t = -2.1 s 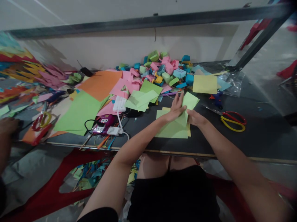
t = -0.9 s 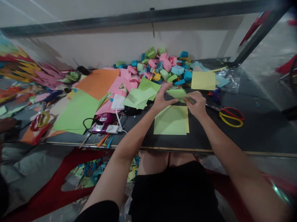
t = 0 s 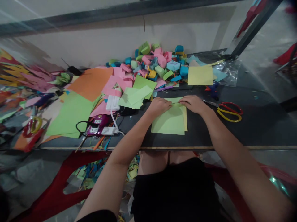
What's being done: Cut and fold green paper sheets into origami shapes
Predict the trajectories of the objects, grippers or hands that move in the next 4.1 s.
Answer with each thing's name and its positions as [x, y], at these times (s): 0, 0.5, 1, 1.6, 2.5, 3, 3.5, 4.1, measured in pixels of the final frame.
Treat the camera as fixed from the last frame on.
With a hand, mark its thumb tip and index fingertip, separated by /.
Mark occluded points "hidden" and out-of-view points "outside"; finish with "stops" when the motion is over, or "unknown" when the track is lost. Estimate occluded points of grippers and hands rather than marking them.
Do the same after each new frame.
left hand: [170, 106]/[171, 106] [168, 100]/[168, 103] [167, 100]/[169, 101] [167, 100]/[169, 102] [166, 110]/[170, 105] [168, 110]/[171, 104] [168, 109]/[168, 97] [172, 88]/[169, 97]
right hand: [180, 103]/[177, 103] [182, 97]/[181, 99] [183, 98]/[182, 98] [185, 98]/[182, 99] [169, 108]/[164, 100] [186, 109]/[182, 102] [176, 100]/[175, 101] [178, 92]/[179, 100]

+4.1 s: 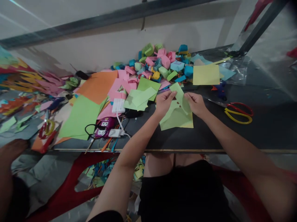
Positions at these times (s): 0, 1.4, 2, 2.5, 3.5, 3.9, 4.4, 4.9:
light green creased paper sheet: [180, 97] [186, 106] [181, 100] [175, 89] [172, 94] [175, 93] [176, 92] [174, 93]
left hand: [177, 89]/[174, 99] [190, 91]/[187, 89] [178, 85]/[178, 86] [168, 84]/[164, 83] [176, 91]/[173, 94] [168, 89]/[163, 99] [168, 89]/[164, 99] [171, 91]/[167, 96]
right hand: [184, 93]/[184, 102] [186, 92]/[186, 94] [180, 100]/[181, 102] [183, 99]/[181, 99] [184, 92]/[185, 94] [185, 91]/[187, 92] [187, 89]/[188, 91] [186, 90]/[186, 93]

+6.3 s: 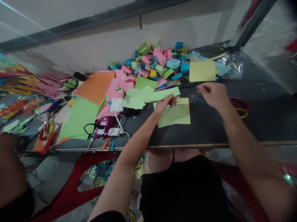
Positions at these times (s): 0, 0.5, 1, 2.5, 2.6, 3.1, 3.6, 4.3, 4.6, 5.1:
light green creased paper sheet: [162, 95] [162, 94] [160, 93] [157, 92] stops
scissors with red and yellow handles: [233, 105] [223, 105] [189, 102] [178, 101] [177, 101] [178, 102] [177, 102] [177, 102] [177, 103] [179, 103]
left hand: [174, 91]/[177, 99] [172, 89]/[176, 98] [171, 87]/[172, 88] [167, 86]/[169, 88] [167, 86]/[169, 88] [167, 85]/[169, 88] stops
right hand: [199, 89]/[197, 91] [229, 111]/[231, 107] [183, 105]/[188, 109] [174, 106]/[183, 109] [174, 106]/[183, 110] [174, 108]/[183, 110] [177, 106]/[183, 110] [176, 106]/[185, 111] stops

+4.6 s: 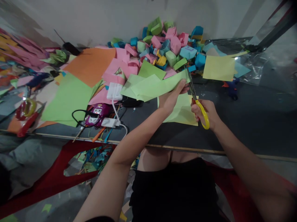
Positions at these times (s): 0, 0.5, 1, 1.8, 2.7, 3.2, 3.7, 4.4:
light green creased paper sheet: [165, 85] [165, 85] [165, 84] [174, 89] [191, 80] [185, 93] [184, 95] [188, 89]
scissors with red and yellow handles: [197, 102] [197, 102] [217, 105] [241, 110] stops
left hand: [184, 78]/[185, 83] [181, 78]/[184, 81] [181, 78]/[184, 82] [193, 91]/[189, 96] [168, 72]/[165, 74] [185, 98]/[178, 91] [180, 100]/[176, 92] [180, 95]/[174, 96]

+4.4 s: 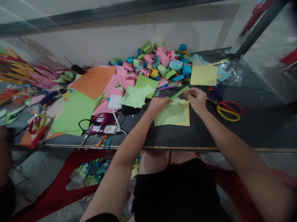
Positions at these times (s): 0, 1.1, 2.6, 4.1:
left hand: [172, 101]/[168, 101] [171, 100]/[170, 95] [175, 99]/[172, 99] [174, 94]/[166, 103]
right hand: [183, 91]/[186, 92] [176, 100]/[178, 93] [178, 96]/[178, 95] [182, 92]/[182, 98]

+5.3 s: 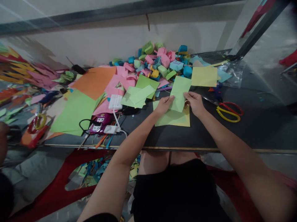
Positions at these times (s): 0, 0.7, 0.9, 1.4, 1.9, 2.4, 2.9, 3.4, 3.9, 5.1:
right hand: [182, 92]/[182, 97] [180, 94]/[179, 100] [180, 95]/[179, 100] [184, 93]/[186, 98] [185, 95]/[184, 96] [189, 88]/[187, 88] [186, 90]/[185, 91] [186, 91]/[185, 91] [183, 95]/[183, 95] [181, 99]/[180, 95]

